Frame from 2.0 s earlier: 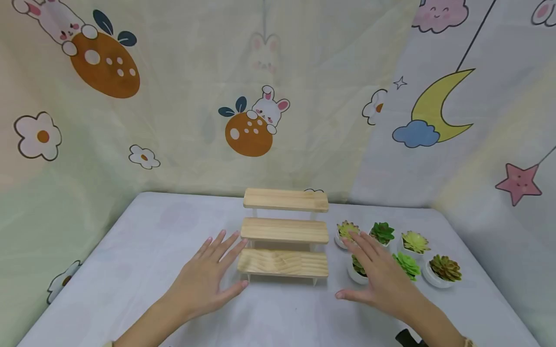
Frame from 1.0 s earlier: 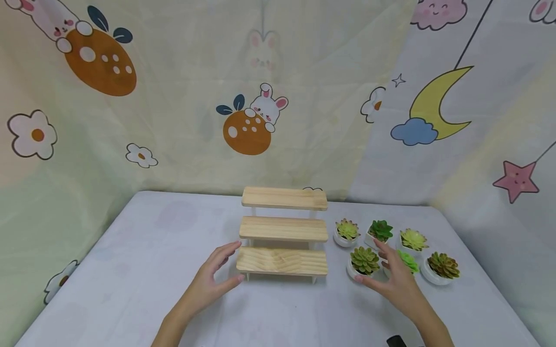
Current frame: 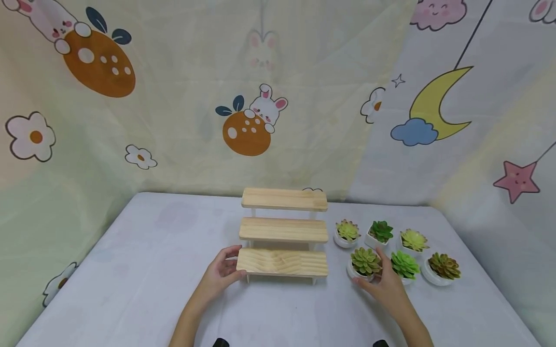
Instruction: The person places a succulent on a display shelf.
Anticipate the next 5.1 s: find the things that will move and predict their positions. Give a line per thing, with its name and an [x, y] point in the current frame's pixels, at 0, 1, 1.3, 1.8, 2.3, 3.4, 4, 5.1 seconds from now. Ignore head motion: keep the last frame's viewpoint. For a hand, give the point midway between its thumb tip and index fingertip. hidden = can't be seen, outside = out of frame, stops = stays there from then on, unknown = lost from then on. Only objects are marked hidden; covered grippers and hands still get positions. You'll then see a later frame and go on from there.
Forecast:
olive-green succulent in round white pot: [364, 266] [363, 266] [362, 266] [360, 266] [362, 265] [352, 264] [327, 261] [277, 256]
right hand: [369, 264] [366, 271] [366, 271] [363, 273] [364, 272] [353, 268] [328, 264] [277, 260]

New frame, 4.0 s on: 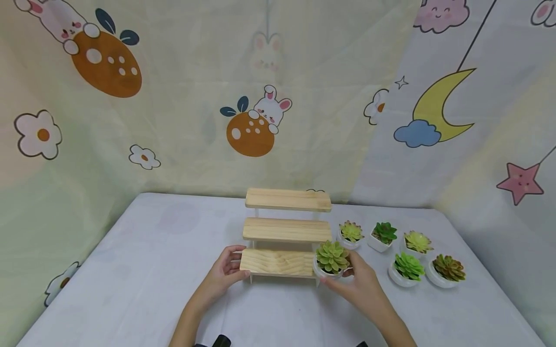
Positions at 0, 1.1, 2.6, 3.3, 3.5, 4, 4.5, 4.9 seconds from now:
olive-green succulent in round white pot: [331, 261] [280, 256] [274, 253] stops
right hand: [332, 264] [281, 260] [288, 258] [345, 232] [353, 230] [358, 233] [358, 239] [358, 240]

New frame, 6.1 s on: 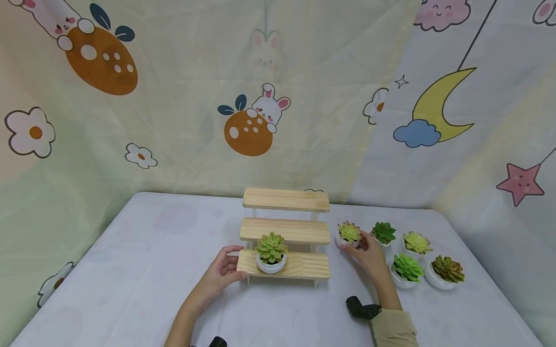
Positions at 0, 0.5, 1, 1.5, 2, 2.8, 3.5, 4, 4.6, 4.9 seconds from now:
pink-tipped pale succulent in round white pot: [348, 235] [350, 235] [357, 231] [351, 229] [322, 244] [299, 255] [305, 256] stops
right hand: [354, 240] [356, 240] [363, 234] [356, 234] [326, 248] [302, 259] [308, 260] [308, 262] [310, 262] [330, 255]

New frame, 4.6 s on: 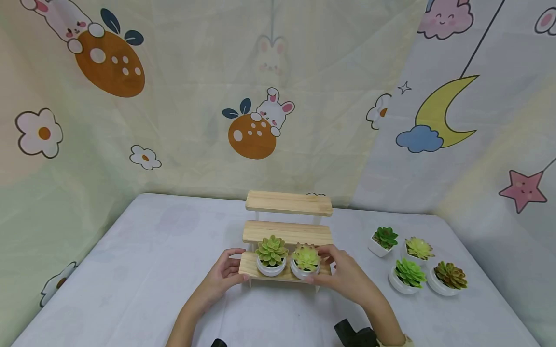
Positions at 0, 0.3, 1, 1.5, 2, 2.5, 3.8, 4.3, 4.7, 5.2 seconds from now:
bright green succulent in round white pot: [407, 276] [407, 276] [407, 276] [407, 276] [407, 276] [407, 277] [401, 264] [384, 246] [365, 236] [334, 229]
right hand: [313, 265] [332, 258] [404, 254] [417, 265] [414, 271] [413, 280] [406, 267] [385, 253] [366, 245] [334, 238]

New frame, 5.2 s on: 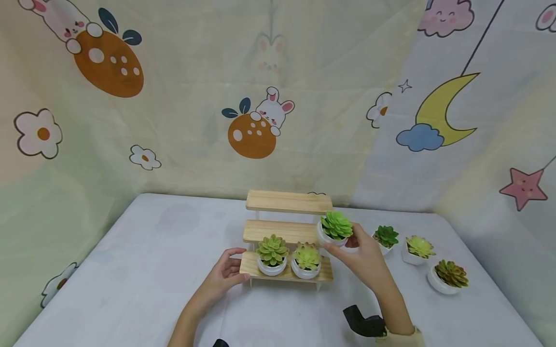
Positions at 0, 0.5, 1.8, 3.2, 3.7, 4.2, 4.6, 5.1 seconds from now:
bright green succulent in round white pot: [334, 229] [300, 222] [277, 220] [273, 220] stops
right hand: [335, 237] [300, 232] [278, 228] [277, 236] [279, 231] [282, 227] [306, 224] [342, 224]

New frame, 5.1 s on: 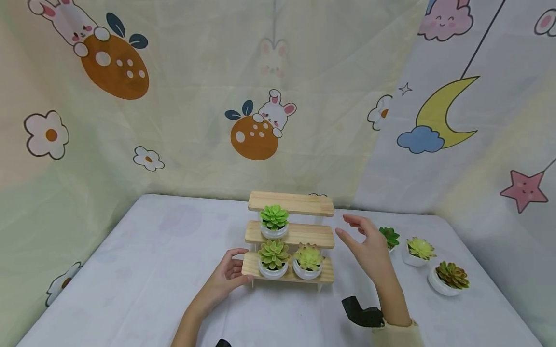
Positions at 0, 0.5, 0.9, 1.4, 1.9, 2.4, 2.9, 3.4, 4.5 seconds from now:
dark green succulent in square white pot: [388, 239] [388, 239] [388, 239] [388, 239] [383, 240] [376, 240] [376, 240] [375, 237] [372, 219]
right hand: [343, 224] [370, 224] [393, 231] [395, 239] [393, 240] [387, 244] [387, 245] [387, 242] [385, 222]

